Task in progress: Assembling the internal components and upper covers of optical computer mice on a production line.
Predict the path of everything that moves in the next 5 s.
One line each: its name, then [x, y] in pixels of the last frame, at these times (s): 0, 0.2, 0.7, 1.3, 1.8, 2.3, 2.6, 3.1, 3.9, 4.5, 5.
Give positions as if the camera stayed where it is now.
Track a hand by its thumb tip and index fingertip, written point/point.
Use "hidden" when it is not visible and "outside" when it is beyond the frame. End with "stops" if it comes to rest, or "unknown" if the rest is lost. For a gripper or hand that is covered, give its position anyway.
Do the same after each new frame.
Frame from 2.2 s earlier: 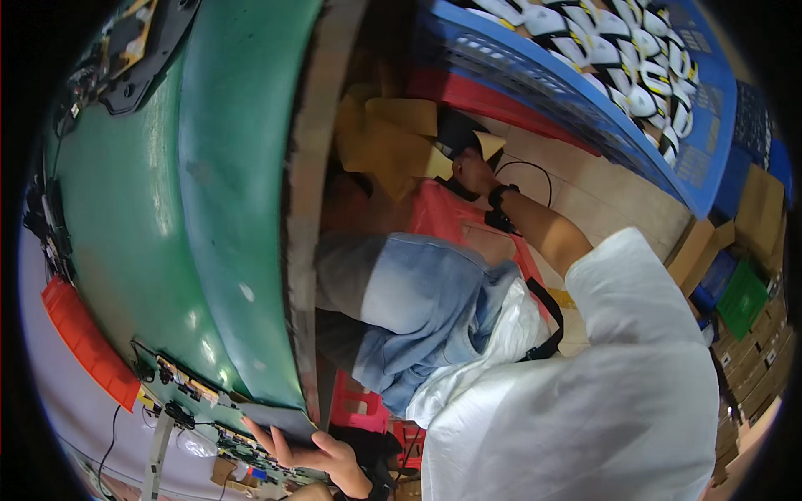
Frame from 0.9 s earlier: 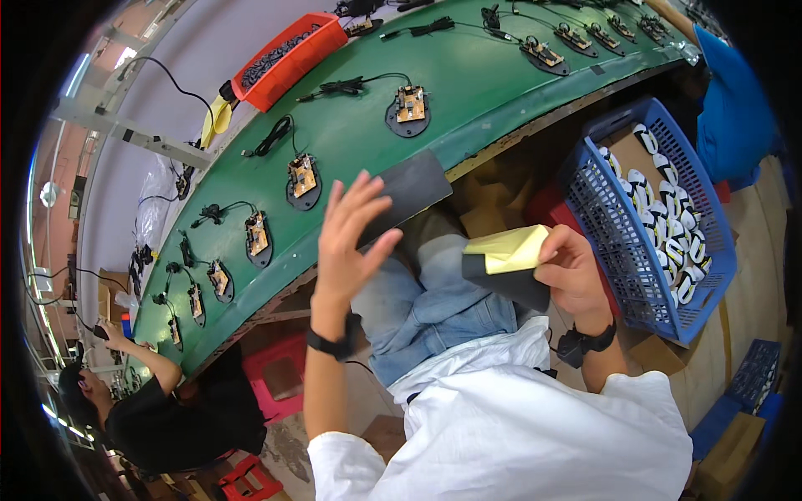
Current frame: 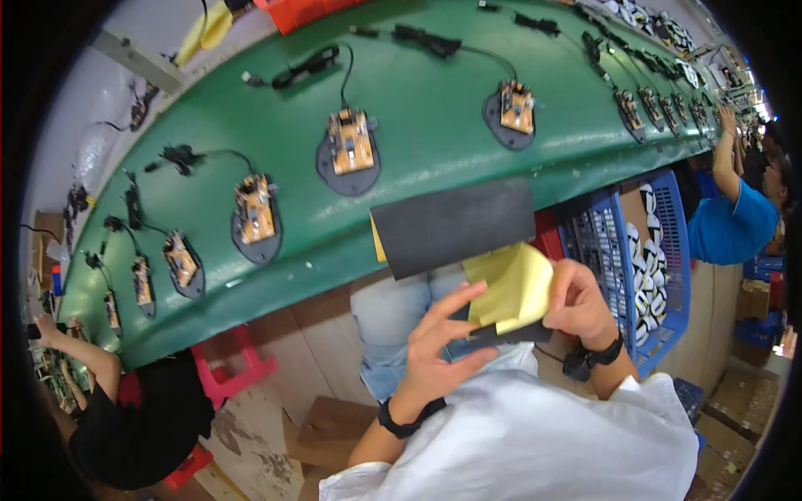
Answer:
yellow-backed sheet of black stickers: [511, 291] [502, 292] [485, 297] [504, 293] [503, 308] [506, 314] [506, 316] [508, 311] [495, 299] [488, 335] [470, 308]
small black sticker: [482, 333] [470, 328] [484, 326] [522, 333] [536, 103] [533, 105] [533, 107] [502, 72] stops
left hand: [493, 351]/[481, 328] [485, 360]/[479, 320] [484, 334]/[491, 321] [513, 348]/[497, 342] [494, 326]/[488, 310] [490, 325]/[484, 308] [489, 327]/[485, 308] [494, 318]/[490, 304] [475, 300]/[474, 289] [478, 383]/[477, 377] [447, 329]/[442, 323]
right hand: [540, 326]/[553, 306] [542, 336]/[553, 326] [505, 335]/[499, 297] [533, 338]/[537, 329] [539, 103]/[553, 83] [538, 107]/[557, 88] [534, 111]/[552, 87] [529, 147]/[538, 111] outside outside outside

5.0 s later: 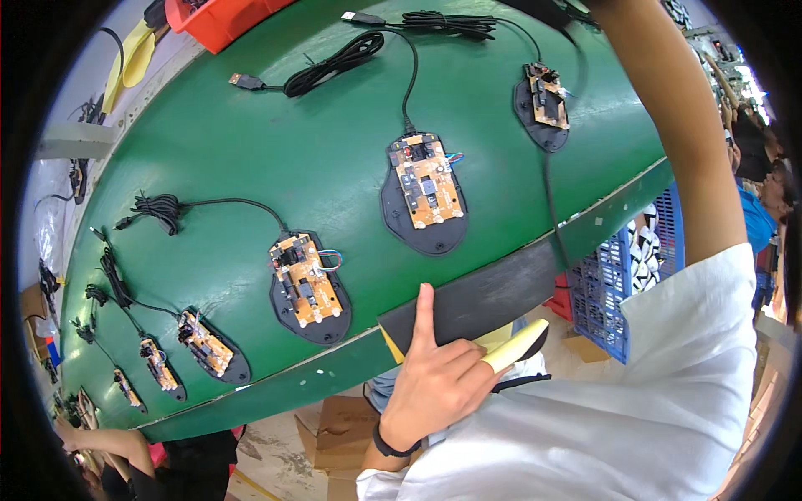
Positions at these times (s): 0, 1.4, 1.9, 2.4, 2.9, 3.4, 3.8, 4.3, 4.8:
yellow-backed sheet of black stickers: [514, 347] [489, 365] [482, 368] [466, 350] [503, 282] [426, 348] [446, 342] [471, 334] [495, 326]
gray scroll wheel: hidden [561, 69] [563, 69] [595, 88] stops
left hand: [495, 366]/[492, 363] [466, 384]/[475, 374] [460, 385]/[469, 372] [448, 373]/[451, 363] [474, 401]/[442, 330] [449, 388]/[440, 354] [445, 395]/[441, 363] [444, 392]/[438, 356] [442, 392]/[432, 353]
right hand: outside [559, 75]/[548, 47] [561, 79]/[550, 51] [568, 120]/[568, 76] [363, 389]/[324, 368] [173, 355]/[166, 353] [93, 234]/[115, 161] [160, 361]/[118, 368] [216, 402]/[187, 403]

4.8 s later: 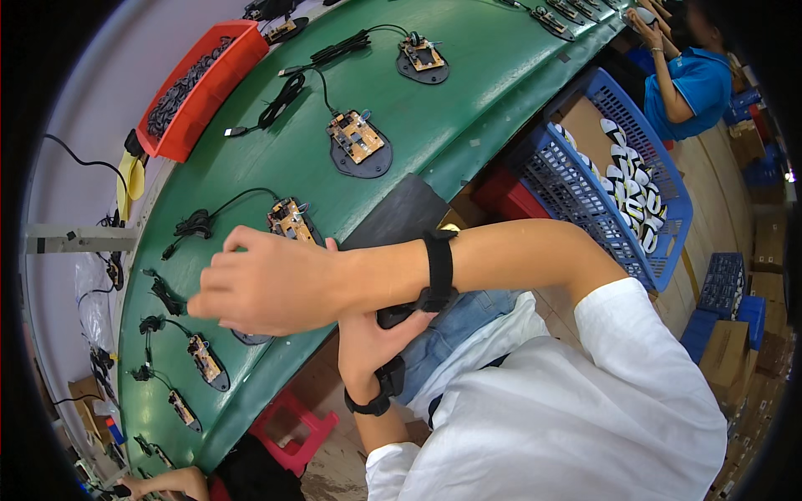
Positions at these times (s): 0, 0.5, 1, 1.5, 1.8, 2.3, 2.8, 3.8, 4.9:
yellow-backed sheet of black stickers: [449, 230] [407, 259] [414, 258] [428, 272] [415, 285] [406, 298] [401, 306] [404, 319] [396, 333]
small black sticker: hidden hidden hidden hidden hidden hidden hidden [396, 332] [389, 348]
small black sticker: hidden hidden hidden hidden hidden hidden hidden [375, 351] [367, 366]
left hand: [431, 309]/[406, 273] [413, 292]/[402, 269] [428, 312]/[405, 266] [441, 312]/[410, 258] [444, 334]/[401, 259] [424, 316]/[413, 290] [416, 318]/[406, 293] [412, 328]/[402, 306] [403, 340]/[393, 319]
right hand: [230, 322]/[206, 315] [420, 242]/[392, 223] [458, 272]/[454, 203] [470, 294]/[454, 239] [469, 298]/[442, 246] [448, 287]/[431, 257] [442, 290]/[429, 276] [388, 95]/[390, 57] [385, 107]/[392, 77]

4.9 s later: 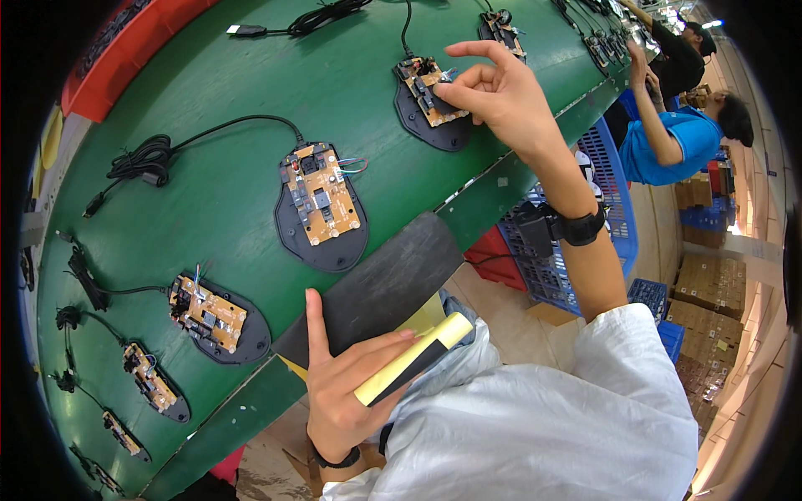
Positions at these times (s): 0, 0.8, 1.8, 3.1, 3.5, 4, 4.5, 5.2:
yellow-backed sheet of black stickers: [415, 358] [408, 344] [420, 371] [394, 387] [356, 407] [357, 404] [369, 412] [380, 402]
small black sticker: hidden [424, 348] [334, 201] [333, 212] stops
small black sticker: [406, 374] [404, 357] [414, 381] [387, 396] [366, 406] [370, 403] [321, 362] [250, 286]
small black sticker: [381, 396] [379, 380] [387, 399] [363, 415] [350, 418] [357, 415] [386, 417] [366, 427]
left hand: [420, 365]/[414, 344] [413, 362]/[407, 338] [411, 384]/[407, 373] [391, 407]/[382, 391] [378, 405]/[369, 390] [377, 409]/[367, 395] [378, 415]/[372, 404] [376, 429]/[362, 411]
right hand: [438, 90]/[446, 59] [463, 326]/[441, 270] [343, 178]/[364, 134] [398, 370]/[366, 330] [386, 419]/[368, 405] [387, 419]/[372, 409] [388, 448]/[404, 433] [252, 284]/[209, 224]

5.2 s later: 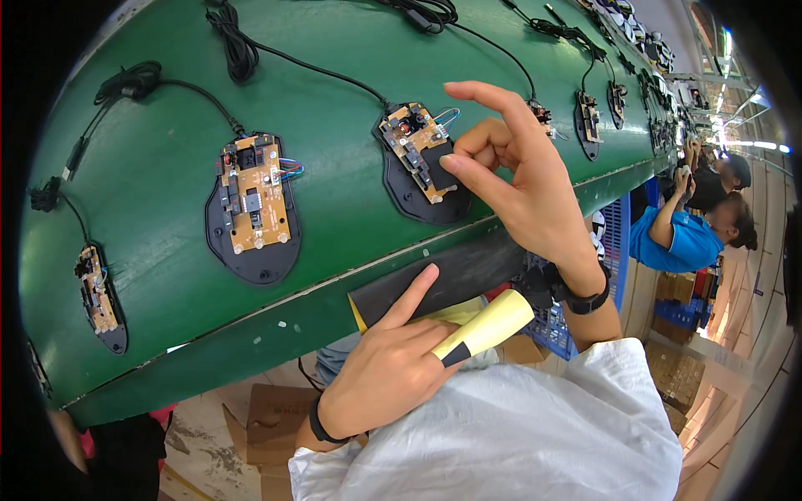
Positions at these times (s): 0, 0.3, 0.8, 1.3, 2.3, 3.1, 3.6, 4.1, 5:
yellow-backed sheet of black stickers: [484, 327] [483, 327] [471, 321] [462, 323] [453, 332] [446, 342] [452, 336] [442, 330] [441, 332]
small black sticker: [441, 165] [442, 163] [480, 159] stops
small black sticker: [456, 354] [453, 355] [436, 349] [436, 349] [290, 196] [295, 197] [338, 185] stops
left hand: [464, 359]/[461, 334] [462, 360]/[458, 336] [459, 351]/[456, 327] [459, 351]/[460, 322] [452, 374]/[440, 343] [440, 381]/[425, 355] [443, 371]/[448, 338] [438, 371]/[435, 342] [432, 373]/[432, 343]
right hand: [452, 163]/[454, 94] [446, 165]/[446, 98] [462, 235]/[452, 189] [461, 353]/[458, 339] [293, 194]/[310, 134] [297, 195]/[317, 148] [345, 272]/[303, 222] outside outside

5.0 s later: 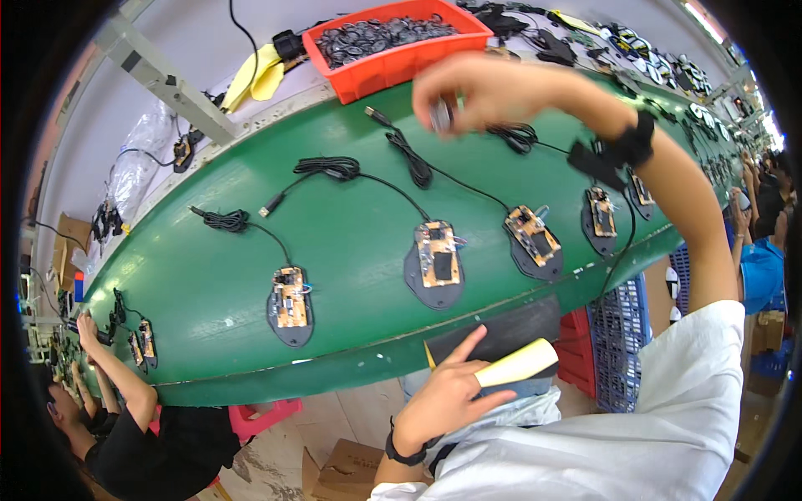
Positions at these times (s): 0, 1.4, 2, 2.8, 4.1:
yellow-backed sheet of black stickers: [518, 364] [504, 366] [503, 368] [481, 376] [480, 379]
gray scroll wheel: [441, 118] [513, 282] [598, 215] [649, 167] [646, 184]
left hand: [508, 397]/[510, 372] [500, 393]/[500, 370] [498, 395]/[498, 371] [474, 406]/[475, 380] [475, 409]/[475, 385]
right hand: [444, 130]/[428, 123] [512, 287]/[495, 260] [518, 334]/[504, 318] [642, 172]/[643, 152] [507, 229]/[501, 206]

